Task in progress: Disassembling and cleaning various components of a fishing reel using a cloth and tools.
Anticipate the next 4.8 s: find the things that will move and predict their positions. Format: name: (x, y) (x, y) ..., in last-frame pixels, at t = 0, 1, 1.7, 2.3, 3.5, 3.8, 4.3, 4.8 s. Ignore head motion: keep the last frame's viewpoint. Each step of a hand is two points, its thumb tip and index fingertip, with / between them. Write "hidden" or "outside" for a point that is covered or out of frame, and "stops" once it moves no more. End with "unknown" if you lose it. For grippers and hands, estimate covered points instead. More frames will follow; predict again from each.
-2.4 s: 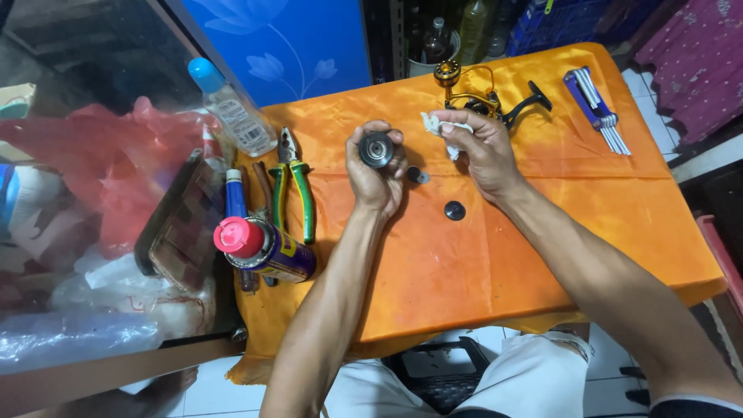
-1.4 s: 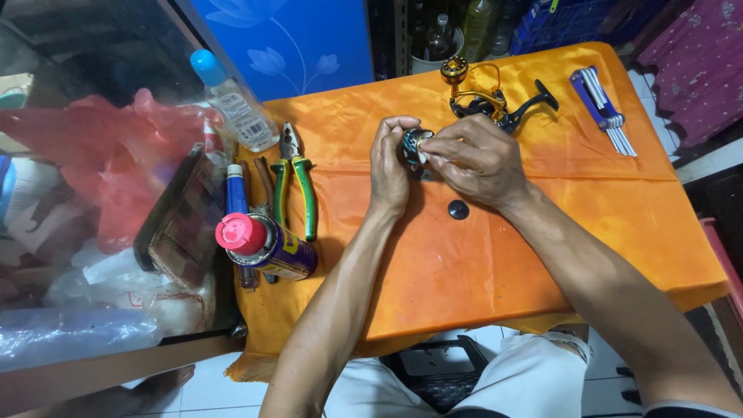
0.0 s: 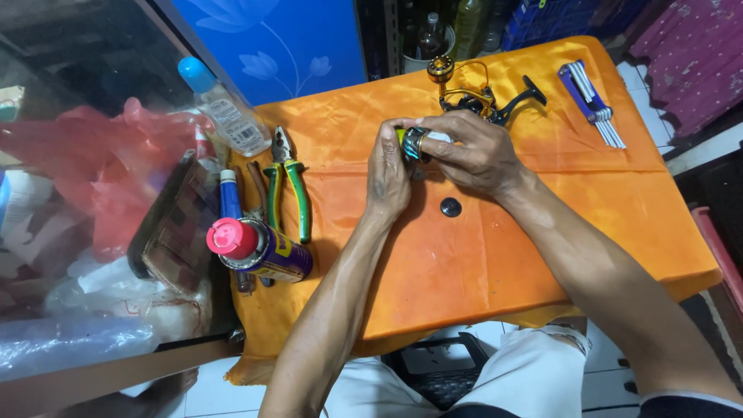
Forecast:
fishing reel spool with yellow-green line: (412, 143) (422, 140) (368, 146) (382, 151) (400, 136) (411, 127) (415, 125) (400, 113)
small white cleaning cloth: (438, 139) (448, 137) (431, 131) (426, 137) (453, 129) (460, 121) (454, 125) (449, 113)
left hand: (385, 130)/(417, 121) (410, 141)/(414, 119) (349, 128)/(380, 133) (362, 129)/(390, 130) (382, 127)/(391, 121) (404, 125)/(388, 112) (429, 135)/(406, 104) (391, 121)/(378, 93)
right hand: (428, 151)/(409, 140) (431, 138)/(422, 132) (433, 131)/(423, 112) (437, 132)/(421, 125) (448, 130)/(430, 116) (452, 120)/(449, 95) (443, 122)/(434, 106) (450, 111)/(443, 91)

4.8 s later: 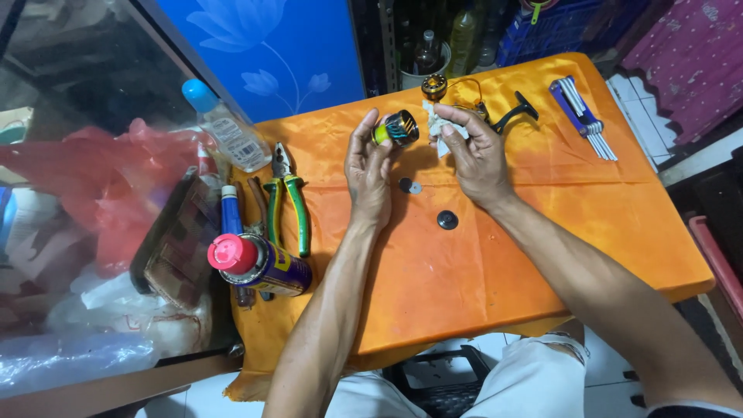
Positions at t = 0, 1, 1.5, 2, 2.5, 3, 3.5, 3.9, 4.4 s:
fishing reel spool with yellow-green line: (396, 130) (381, 145) (399, 175) (405, 182) (408, 181) (407, 181) (406, 178) (376, 172) (382, 173)
small white cleaning cloth: (443, 130) (450, 133) (454, 135) (448, 148) (445, 156) (440, 158) (439, 159) (443, 146) (431, 155)
left hand: (388, 138)/(375, 111) (365, 150)/(371, 115) (396, 154)/(401, 141) (413, 172)/(414, 160) (423, 178)/(421, 160) (421, 175)/(417, 158) (418, 175)/(416, 150) (347, 152)/(365, 133) (352, 154)/(373, 134)
right hand: (444, 128)/(437, 109) (440, 138)/(449, 115) (442, 137)/(445, 111) (439, 150)/(436, 129) (434, 158)/(429, 140) (433, 155)/(425, 140) (431, 158)/(423, 145) (439, 140)/(425, 125) (421, 163)/(408, 143)

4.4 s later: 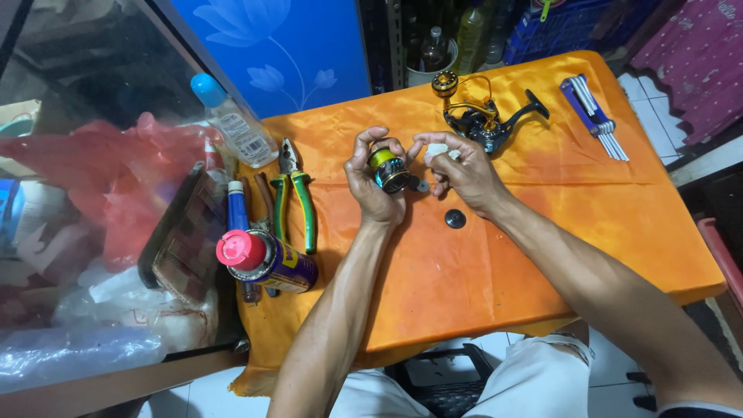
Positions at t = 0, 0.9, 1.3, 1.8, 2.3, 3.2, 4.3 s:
fishing reel spool with yellow-green line: (389, 170) (385, 152) (387, 155) (384, 157) (393, 166) (404, 159) (411, 151)
small white cleaning cloth: (439, 152) (448, 142) (444, 148) (451, 150) (442, 172) (461, 160) (433, 154)
left hand: (359, 150)/(380, 130) (343, 149)/(368, 128) (343, 146)/(374, 127) (338, 148)/(374, 123) (354, 162)/(368, 117) (384, 170)/(370, 114) (416, 163)/(387, 117)
right hand: (428, 161)/(416, 140) (443, 127)/(439, 134) (424, 144)/(420, 139) (448, 127)/(433, 135) (429, 155)/(412, 143) (456, 136)/(446, 140) (419, 157)/(413, 136)

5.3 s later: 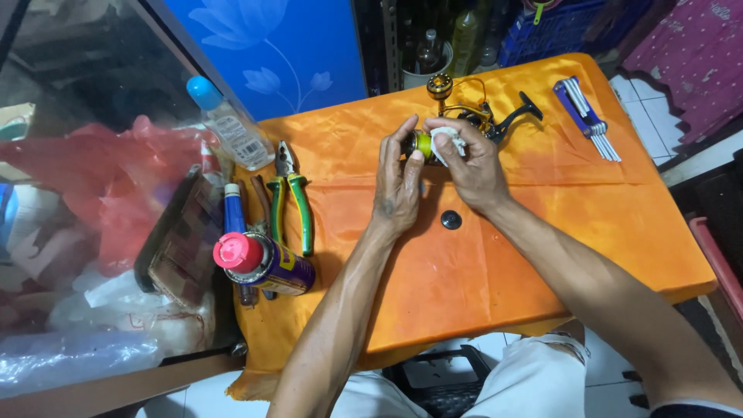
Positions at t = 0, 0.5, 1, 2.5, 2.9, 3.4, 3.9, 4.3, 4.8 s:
fishing reel spool with yellow-green line: (423, 146) (414, 142) (425, 157) (431, 161) (420, 158) (429, 157) (422, 157) (429, 155) (411, 150)
small white cleaning cloth: (447, 142) (435, 148) (447, 142) (448, 150) (433, 157) (453, 137) (437, 150) (446, 140) (431, 143)
left hand: (414, 151)/(412, 116) (408, 141)/(403, 126) (422, 149)/(415, 140) (421, 149)/(412, 153) (414, 139)/(410, 156) (424, 153)/(418, 143) (414, 144)/(413, 154) (409, 141)/(411, 155) (389, 130)/(402, 149)
right hand: (435, 136)/(428, 120) (420, 156)/(417, 125) (435, 136)/(424, 131) (429, 137)/(415, 133) (432, 139)/(412, 120) (436, 127)/(421, 131) (422, 151)/(412, 131) (447, 124)/(426, 124) (437, 142)/(416, 115)

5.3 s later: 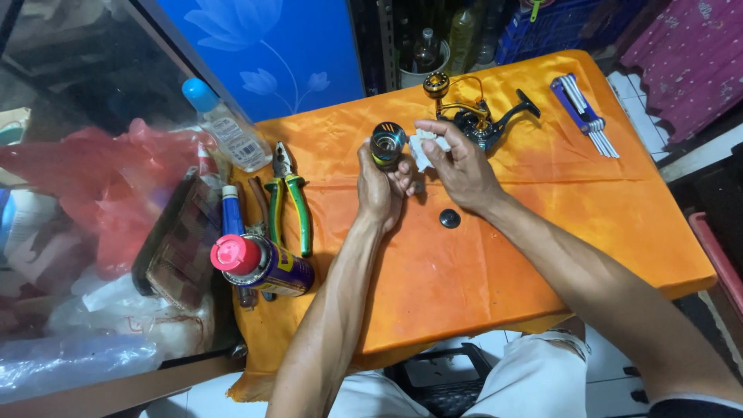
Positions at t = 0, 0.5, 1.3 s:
fishing reel spool with yellow-green line: (388, 144) (414, 182) (406, 178)
small white cleaning cloth: (426, 147) (436, 171) (441, 163)
left hand: (363, 136)/(399, 153) (424, 152)/(446, 156) (407, 152)/(431, 186)
right hand: (430, 143)/(419, 122) (396, 218)/(399, 146) (440, 158)/(417, 137)

